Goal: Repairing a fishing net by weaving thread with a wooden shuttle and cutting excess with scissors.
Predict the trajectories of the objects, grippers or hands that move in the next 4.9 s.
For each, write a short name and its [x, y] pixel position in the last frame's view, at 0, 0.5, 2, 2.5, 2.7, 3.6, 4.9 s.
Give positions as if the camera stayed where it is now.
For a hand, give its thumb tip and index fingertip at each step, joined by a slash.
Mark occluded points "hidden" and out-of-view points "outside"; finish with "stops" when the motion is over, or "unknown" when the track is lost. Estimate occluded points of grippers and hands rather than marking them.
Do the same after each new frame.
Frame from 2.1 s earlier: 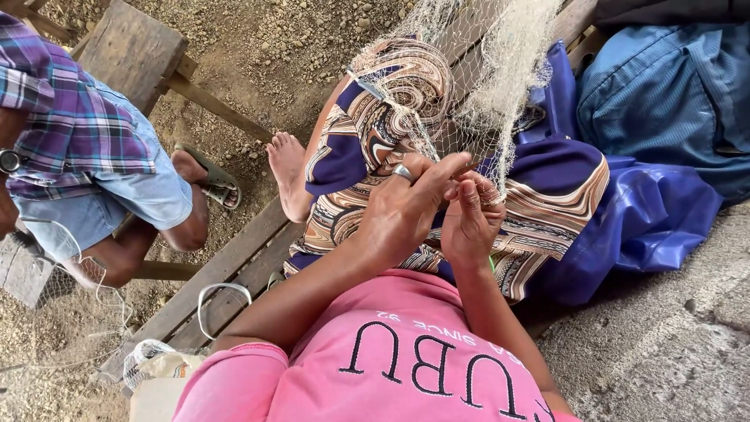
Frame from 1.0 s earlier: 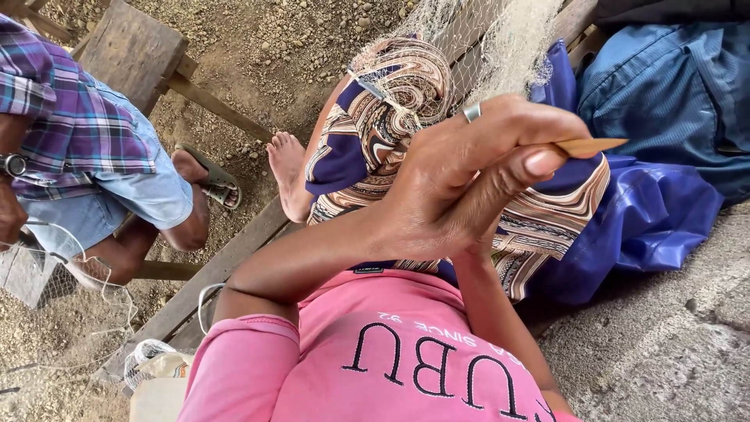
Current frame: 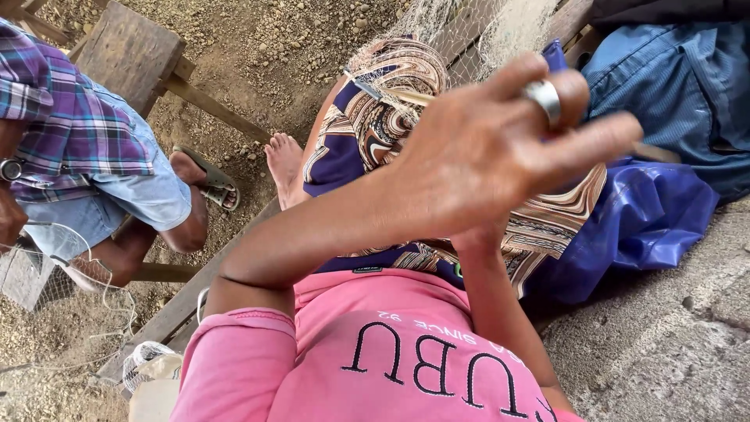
wooden netting shuttle: [533, 125] [533, 278] [572, 256] [548, 275] [548, 284] [565, 298] [433, 110]
white fishing net: [492, 59] [483, 88] [484, 93] [483, 93] [483, 92] [483, 92] [491, 87]
left hand: [579, 149]/[626, 132] [590, 308]/[597, 308] [640, 281]/[651, 285] [601, 303]/[599, 309] [593, 319]/[597, 320] [601, 310]/[609, 322] [455, 137]/[460, 147]
right hand: [480, 177]/[477, 166] [483, 178]/[478, 170] [436, 184]/[442, 182] [474, 182]/[459, 182] [488, 182]/[479, 174] [480, 192]/[490, 173] [495, 175]/[489, 170]

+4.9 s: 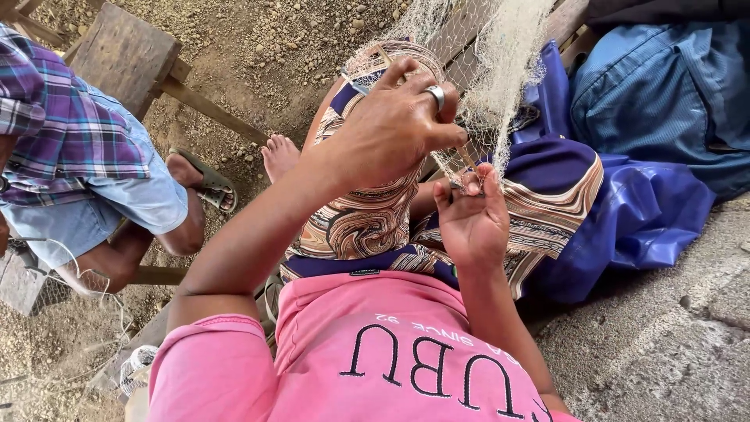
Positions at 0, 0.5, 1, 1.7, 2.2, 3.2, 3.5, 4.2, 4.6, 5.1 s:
wooden netting shuttle: [428, 111] [425, 107] [428, 141] [457, 276] [462, 282] [475, 287] [478, 291] [404, 147] [427, 98] [456, 35]
left hand: [450, 139]/[456, 148] [442, 139]/[452, 148] [477, 192]/[490, 187] [500, 325]/[497, 333] [491, 336]/[505, 342] [507, 337]/[528, 348] [499, 342]/[527, 352] [429, 166]/[440, 143] [441, 44]/[446, 29] [460, 84]/[467, 50]
right hand: [491, 176]/[485, 171] [492, 175]/[484, 170] [478, 182]/[471, 170] [493, 178]/[485, 184] [489, 173]/[485, 172] [462, 178]/[462, 188] [476, 171]/[474, 181] [488, 168]/[479, 165] [470, 175]/[462, 176] [487, 170]/[473, 163]

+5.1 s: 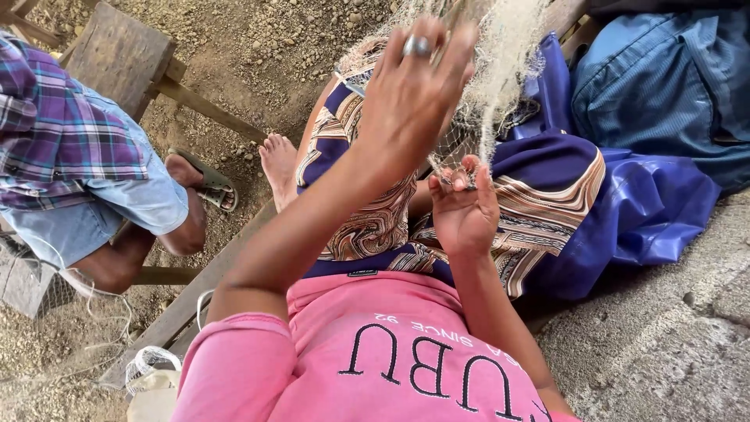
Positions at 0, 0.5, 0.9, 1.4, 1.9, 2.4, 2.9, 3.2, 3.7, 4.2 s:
wooden netting shuttle: [451, 29] [439, 60] stops
green-handled scissors: [456, 265] [456, 265] [470, 277] [449, 269] [409, 256] [390, 199] [387, 202] [384, 204] [382, 206] [362, 192]
white fishing net: [490, 82] [482, 84] [481, 82] [480, 82] [477, 82] [473, 86] stops
left hand: [455, 81]/[461, 46] [454, 253]/[455, 258] [477, 239]/[470, 247] [469, 257]/[465, 269] [381, 261]/[395, 242] [370, 198]/[375, 182] [379, 207]/[377, 192] [376, 208]/[376, 195] [373, 208]/[375, 197] [357, 198]/[357, 183]
right hand: [485, 169]/[470, 161] [508, 152]/[486, 141] [481, 161]/[473, 152] [475, 163]/[470, 158] [481, 166]/[470, 165] [470, 172]/[459, 171] [464, 177]/[455, 176] [461, 179]/[455, 169] [457, 179]/[453, 168] [488, 176]/[472, 157]

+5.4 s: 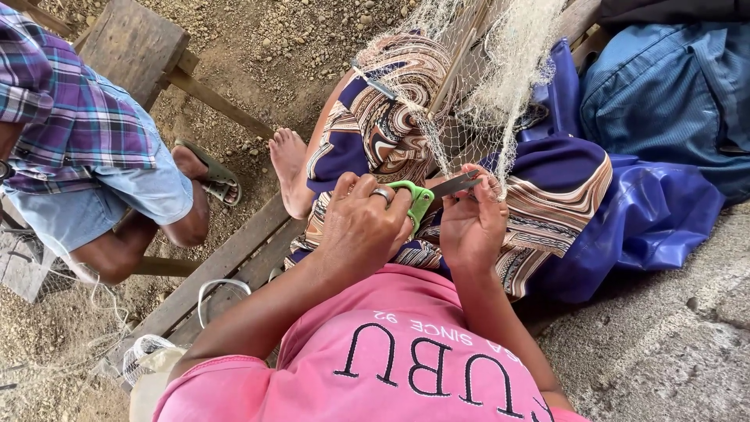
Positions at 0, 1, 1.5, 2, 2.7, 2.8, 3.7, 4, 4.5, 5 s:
wooden netting shuttle: [457, 59] [457, 59] [457, 59] [457, 59] [457, 59] [457, 59] [454, 59] [439, 45] hidden hidden
green-handled scissors: [427, 196] [415, 185] [423, 188] [430, 184] [408, 207] [399, 230] [368, 266] stops
left hand: [400, 210]/[399, 205] [399, 209]/[396, 195] [405, 210]/[400, 196] [400, 187]/[402, 186] [384, 207]/[381, 211] [372, 228]/[372, 233] [417, 107]/[408, 106] [431, 50]/[436, 43] [409, 38]/outside [441, 35]/[419, 65]
right hand: [482, 181]/[475, 180] [489, 180]/[485, 171] [497, 184]/[490, 183] [485, 186]/[488, 181] [508, 179]/[492, 158] [513, 179]/[497, 157] [473, 190]/[469, 172] [468, 191]/[467, 162] [435, 198]/[431, 176] [406, 215]/[383, 203]

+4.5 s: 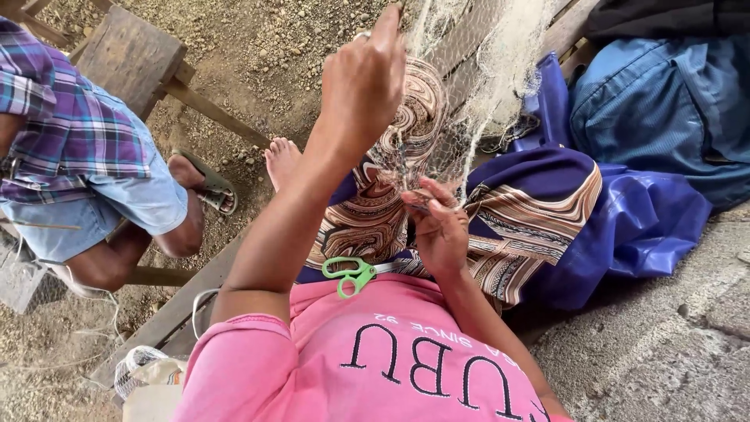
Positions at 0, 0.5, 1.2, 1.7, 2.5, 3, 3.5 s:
wooden netting shuttle: hidden hidden [319, 169] [283, 146] [292, 154] [299, 161] [284, 158]
white fishing net: [471, 96] [481, 98] [461, 94] [454, 97] [460, 103] [468, 101] [457, 103]
left hand: [402, 51]/[394, 10] [433, 49]/[412, 77] [344, 160]/[353, 172] [294, 120]/[303, 134] [307, 129]/[309, 130] [319, 139]/[323, 139] [295, 142]/[294, 145]
right hand: [429, 206]/[425, 184] [401, 222]/[378, 211] [484, 170]/[467, 157] [509, 173]/[491, 186] [544, 175]/[531, 165] [560, 182]/[562, 163] [550, 186]/[542, 183]

